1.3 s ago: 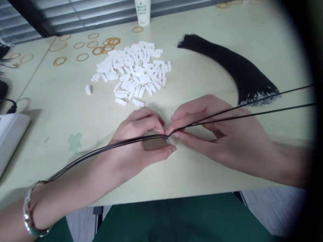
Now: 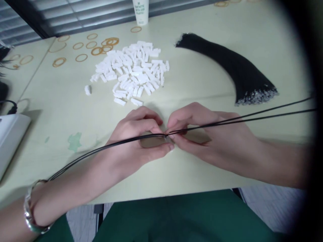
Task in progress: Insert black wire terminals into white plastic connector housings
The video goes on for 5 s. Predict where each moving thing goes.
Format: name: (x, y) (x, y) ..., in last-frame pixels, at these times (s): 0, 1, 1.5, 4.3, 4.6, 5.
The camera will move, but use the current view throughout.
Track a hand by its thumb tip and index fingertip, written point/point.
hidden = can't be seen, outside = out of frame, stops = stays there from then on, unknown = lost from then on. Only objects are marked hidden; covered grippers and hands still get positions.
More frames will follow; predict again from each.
pair of black wires: (240, 119) (223, 93) (239, 129) (215, 112) (219, 99) (212, 93)
black wire: hidden hidden hidden hidden (216, 105) (216, 96)
right hand: (177, 133)/(172, 130) (175, 131)/(176, 124) (177, 136)/(173, 136) unknown

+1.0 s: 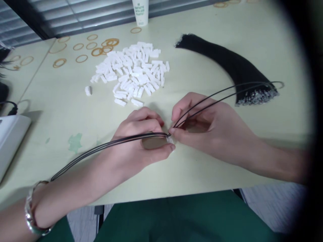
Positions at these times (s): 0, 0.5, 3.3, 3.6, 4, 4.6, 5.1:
pair of black wires: (225, 93) (241, 129) (216, 112) (220, 100) (213, 94) (211, 92) (212, 88)
black wire: hidden hidden hidden (217, 106) (217, 97) (220, 94) (227, 94)
right hand: (176, 132)/(177, 124) (178, 136)/(174, 136) unknown

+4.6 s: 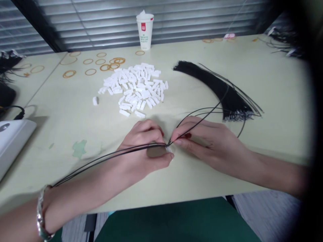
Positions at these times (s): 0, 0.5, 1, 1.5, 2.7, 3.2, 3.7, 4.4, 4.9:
white connector housing with black wires: (169, 149) (168, 149) (168, 149) (169, 149) (165, 149) (169, 149) (156, 166) (146, 138) hidden
pair of black wires: (203, 110) (203, 108) (204, 108) (205, 109) (198, 86) (225, 98) (248, 25) (244, 52) hidden
black wire: (209, 113) (214, 114) (191, 115) (200, 115) (166, 78) hidden hidden hidden hidden
left hand: (169, 154)/(165, 152) (169, 153)/(164, 152) (169, 153)/(164, 151) (169, 152)/(163, 152) (167, 153)/(172, 146) (168, 152)/(166, 149) (175, 161)/(184, 167) unknown
right hand: (180, 142)/(175, 143) (177, 144)/(171, 146) (175, 144)/(173, 145) (173, 146)/(176, 147) (160, 152)/(164, 147) (164, 140)/(167, 145) unknown

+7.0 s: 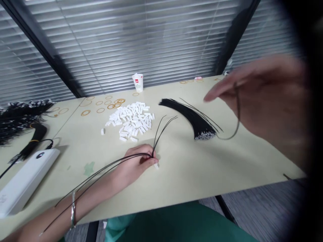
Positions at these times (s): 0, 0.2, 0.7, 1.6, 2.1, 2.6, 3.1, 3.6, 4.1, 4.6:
black wire: hidden (261, 119) (198, 131) (202, 162) (202, 169) (207, 156) (210, 159) (191, 154) (190, 155) (180, 177)
black wire: hidden hidden (195, 117) (195, 117) (195, 117) (195, 117) (195, 117) (187, 117) (171, 118) (128, 127)

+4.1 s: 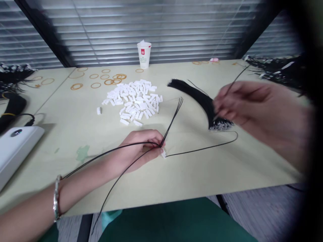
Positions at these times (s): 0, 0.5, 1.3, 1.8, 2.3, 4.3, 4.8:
black wire: (209, 147) (193, 170) (190, 169) (187, 167) (186, 168) (202, 146) (200, 146)
black wire: (230, 87) (138, 103) (129, 111) (164, 139) (162, 143) (206, 169) (201, 169)
black wire: hidden (209, 100) (209, 100) (209, 100) (209, 100) hidden (219, 100)
right hand: (207, 114)/(205, 112) (173, 153)/(171, 150) (176, 153)/(171, 149) (177, 156)/(175, 152) (177, 155)/(175, 151) unknown

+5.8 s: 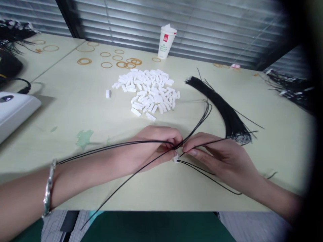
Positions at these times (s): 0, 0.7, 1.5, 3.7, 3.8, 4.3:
white connector housing with black wires: (176, 159) (175, 159) (175, 159) (183, 150) (186, 150) (183, 154)
black wire: (220, 140) (235, 149) (253, 163) hidden hidden hidden
right hand: (190, 154)/(183, 154) (191, 159)/(182, 155) (193, 164)/(181, 159) (165, 130)/(165, 131) (157, 138)/(157, 138) (228, 42)/(206, 56)

